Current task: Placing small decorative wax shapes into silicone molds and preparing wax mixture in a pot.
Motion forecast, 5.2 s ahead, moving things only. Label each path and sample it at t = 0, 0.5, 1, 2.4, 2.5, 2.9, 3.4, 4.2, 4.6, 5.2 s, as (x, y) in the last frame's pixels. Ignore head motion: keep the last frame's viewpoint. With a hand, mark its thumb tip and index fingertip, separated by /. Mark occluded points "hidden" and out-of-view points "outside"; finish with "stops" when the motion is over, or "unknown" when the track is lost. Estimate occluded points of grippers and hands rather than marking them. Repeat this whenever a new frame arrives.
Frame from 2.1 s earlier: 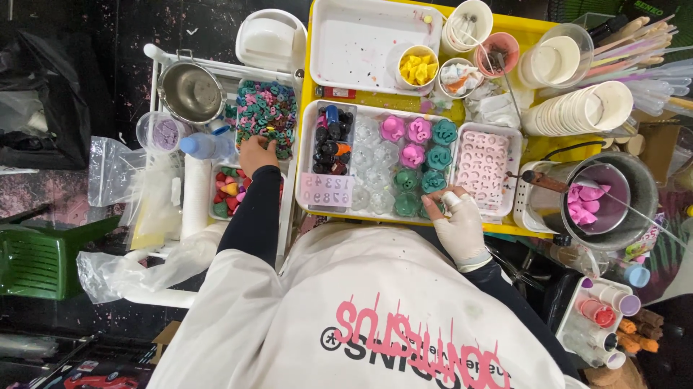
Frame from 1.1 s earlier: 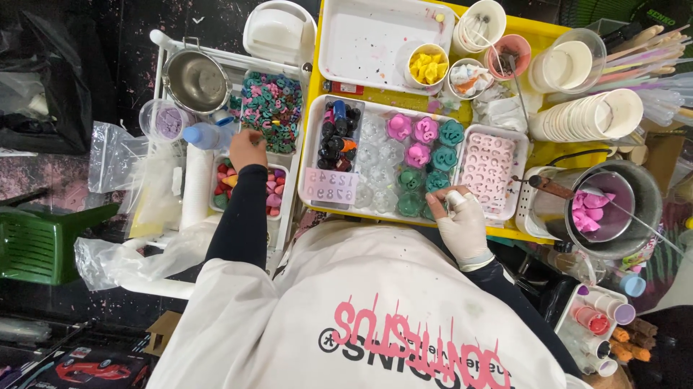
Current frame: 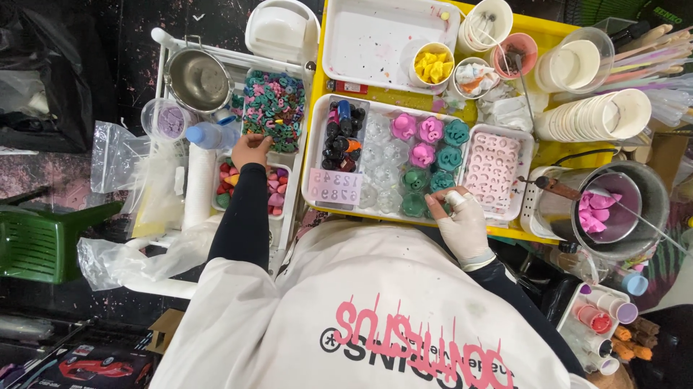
small green wax piece: hidden hidden hidden hidden hidden hidden hidden hidden (220, 142) (420, 206)
left hand: (270, 137)/(261, 137) (266, 134)/(261, 133) (257, 123)/(256, 124) (238, 171)/(241, 167) (234, 182)/(231, 181) (235, 173)/(229, 168) (230, 156)/(222, 158) (235, 161)/(228, 163) (225, 149)/(226, 137) (434, 215)/(432, 205)
right hand: (428, 200)/(434, 202) (427, 207)/(432, 204) (431, 206)/(436, 205) (420, 226)/(426, 218) (415, 227)/(421, 221) (414, 240)/(424, 236) (424, 237)/(430, 230) (436, 218)/(433, 197) (445, 210)/(439, 203) (453, 226)/(457, 218)

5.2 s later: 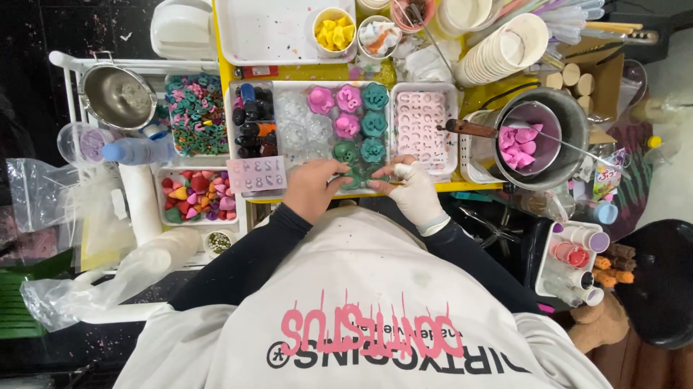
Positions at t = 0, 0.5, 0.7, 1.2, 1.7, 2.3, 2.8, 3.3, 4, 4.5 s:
left hand: (347, 180)/(343, 170) (350, 181)/(347, 177) (348, 180)/(351, 174) (350, 180)/(350, 174) (350, 181)/(352, 166) (332, 176)/(332, 163) (315, 181)/(317, 173) (169, 198)/(166, 206) (178, 184)/(176, 177) (183, 183)/(176, 180)
right hand: (371, 187)/(376, 179) (361, 188)/(368, 176) (357, 190)/(364, 178) (355, 183)/(361, 175) (362, 179)/(367, 170) (361, 200)/(360, 185) (357, 201)/(357, 188) (358, 183)/(363, 178) (350, 179)/(355, 173) (349, 175)/(355, 170)

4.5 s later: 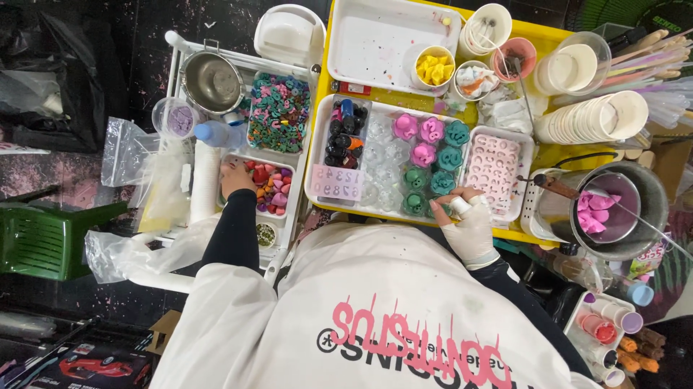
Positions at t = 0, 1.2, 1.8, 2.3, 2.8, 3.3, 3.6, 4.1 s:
small green wax shape: hidden hidden hidden (258, 135) (396, 202) (444, 212) (450, 221) (449, 210)
left hand: (250, 173)/(244, 169) (268, 152)/(265, 152) (301, 150)/(290, 143) (272, 120)/(274, 121) (425, 215)/(422, 216) (474, 218)/(470, 217) (478, 225)/(474, 223) (451, 221)/(458, 203)
right hand: (433, 207)/(440, 203) (424, 199)/(430, 197) (437, 204)/(443, 202) (438, 201)/(444, 198) (451, 226)/(441, 206) (478, 228)/(483, 217) (487, 234)/(490, 226) (494, 222)/(497, 223)

